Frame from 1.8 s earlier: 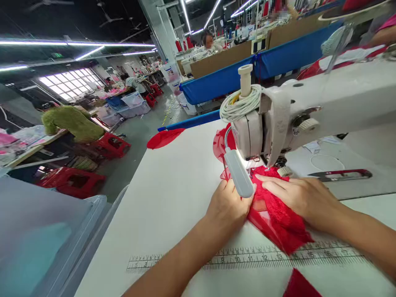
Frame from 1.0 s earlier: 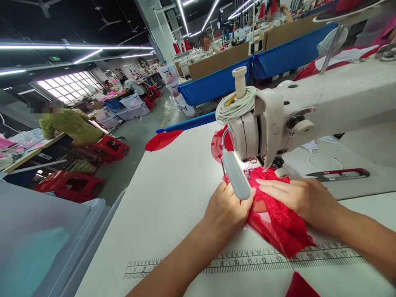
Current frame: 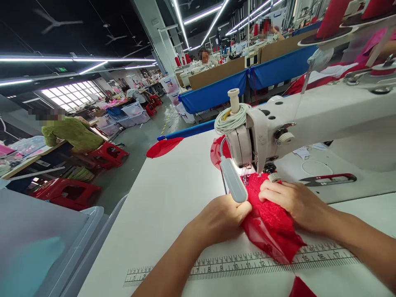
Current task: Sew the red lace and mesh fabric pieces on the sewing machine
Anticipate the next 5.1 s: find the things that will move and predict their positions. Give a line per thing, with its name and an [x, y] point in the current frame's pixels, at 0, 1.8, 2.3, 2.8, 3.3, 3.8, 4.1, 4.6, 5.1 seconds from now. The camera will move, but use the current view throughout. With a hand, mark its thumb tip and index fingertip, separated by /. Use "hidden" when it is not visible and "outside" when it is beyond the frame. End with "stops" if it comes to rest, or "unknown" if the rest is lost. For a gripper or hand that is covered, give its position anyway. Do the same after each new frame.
red lace and mesh piece: [270, 219] [274, 195] [274, 219] [272, 219] [271, 216] stops
left hand: [237, 211]/[240, 219] [252, 198]/[250, 206] [247, 203]/[254, 204] [287, 257]/[257, 209] [276, 244]/[254, 202] [268, 231]/[249, 197] [274, 241]/[251, 195] [280, 247]/[253, 198] [279, 246]/[254, 198]

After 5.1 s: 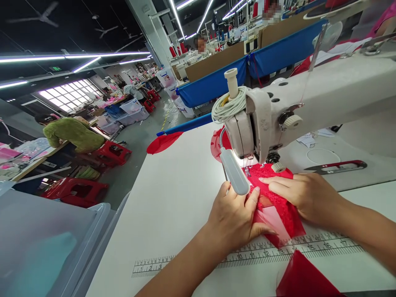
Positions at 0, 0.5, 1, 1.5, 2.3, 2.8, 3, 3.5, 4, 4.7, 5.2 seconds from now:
red lace and mesh piece: [273, 204] [270, 201] [268, 197] [265, 190] [256, 184] [261, 181] [261, 181] [259, 188] stops
left hand: [283, 237]/[257, 189] [274, 227]/[253, 186] [257, 206]/[253, 217] [250, 207]/[254, 204] [245, 193]/[249, 202] [245, 187]/[244, 196] [248, 186]/[240, 197] [249, 200]/[243, 209] [247, 200]/[250, 213] [298, 253]/[260, 203] [299, 255]/[260, 202]
right hand: [283, 192]/[273, 194] [280, 190]/[267, 190] [287, 193]/[264, 188] [285, 194]/[271, 197] [269, 191]/[275, 201] [279, 183]/[268, 178] [290, 182]/[272, 175] [276, 192]/[264, 190] [290, 199]/[267, 199] [292, 202]/[275, 203] [297, 203]/[275, 203]

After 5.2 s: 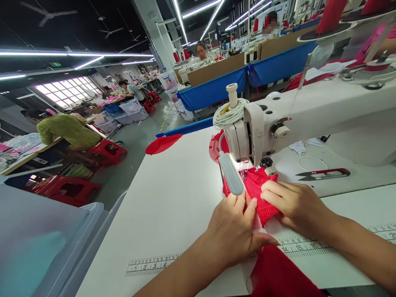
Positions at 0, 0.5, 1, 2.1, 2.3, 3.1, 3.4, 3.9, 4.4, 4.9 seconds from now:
red lace and mesh piece: [255, 190] [254, 188] [253, 187] [250, 182] [249, 182] [249, 180] [250, 179] [250, 180] [248, 179] [246, 176]
left hand: [287, 251]/[255, 204] [281, 240]/[251, 197] [284, 246]/[253, 199] [246, 199]/[244, 193] [242, 197]/[239, 209] [246, 189]/[245, 197] [237, 195]/[245, 202] [288, 246]/[256, 205] [282, 235]/[253, 196] [277, 223]/[251, 190]
right hand: [287, 205]/[268, 205] [280, 196]/[266, 199] [279, 190]/[263, 193] [269, 185]/[260, 185] [262, 190]/[254, 187] [260, 190]/[254, 188] [270, 188]/[260, 193] [273, 188]/[266, 195] [274, 186]/[261, 187] [262, 189]/[251, 188]

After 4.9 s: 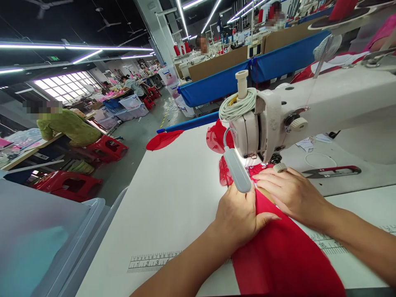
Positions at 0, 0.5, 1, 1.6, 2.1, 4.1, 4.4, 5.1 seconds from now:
red lace and mesh piece: [251, 172] [249, 171] [248, 171] [246, 170] [219, 166] stops
red lace and mesh piece: [282, 252] [282, 252] [282, 252] [282, 252] [282, 252] [274, 280] [305, 260] [287, 240]
red lace and mesh piece: [216, 137] [216, 137] [216, 137] [216, 137] [205, 129] [205, 134] stops
left hand: [285, 222]/[256, 188] [285, 226]/[255, 187] [280, 221]/[253, 184] [242, 188]/[243, 175] [219, 145]/[219, 136] [276, 286]/[293, 271] [276, 268]/[284, 252] [311, 293]/outside
right hand: [268, 186]/[256, 185] [269, 186]/[257, 184] [272, 184]/[255, 182] [278, 179]/[258, 179] [278, 176]/[255, 171] unknown

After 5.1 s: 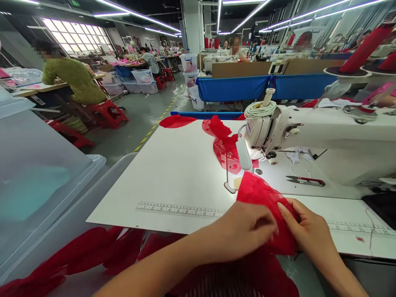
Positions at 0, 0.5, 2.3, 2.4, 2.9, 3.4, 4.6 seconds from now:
red lace and mesh piece: [263, 206] [266, 216] [258, 219] [257, 218] [259, 216] [260, 215] [261, 211]
left hand: [270, 227]/[276, 238] [260, 191]/[258, 195] [247, 183]/[244, 175] [245, 185]/[246, 179] [238, 184]/[246, 183] [240, 176]/[242, 181] [236, 179]/[245, 178]
right hand: [278, 206]/[274, 207] [286, 202]/[285, 217] [257, 188]/[249, 191] [252, 191]/[246, 191] [256, 192]/[245, 190] [259, 187]/[245, 181] [261, 182]/[248, 179]

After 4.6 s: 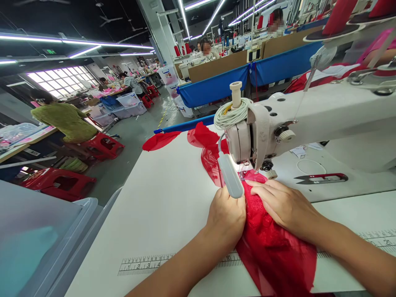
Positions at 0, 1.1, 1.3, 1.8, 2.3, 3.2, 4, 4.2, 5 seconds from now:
red lace and mesh piece: [275, 239] [274, 238] [273, 239] [277, 236] [277, 235] [274, 227] [274, 225] [272, 223] [269, 215]
left hand: [235, 199]/[246, 193] [235, 197]/[242, 195] [239, 196]/[242, 193] [261, 220]/[245, 209] [273, 250]/[250, 197] [264, 237]/[247, 202] [271, 247]/[252, 200] [272, 243]/[251, 198] [266, 234]/[250, 194]
right hand: [266, 196]/[251, 194] [262, 191]/[248, 188] [257, 193]/[247, 189] [269, 200]/[254, 200] [270, 201]/[255, 200] [269, 195]/[249, 195] [283, 200]/[261, 202] [283, 197]/[261, 199] [273, 193]/[253, 190]

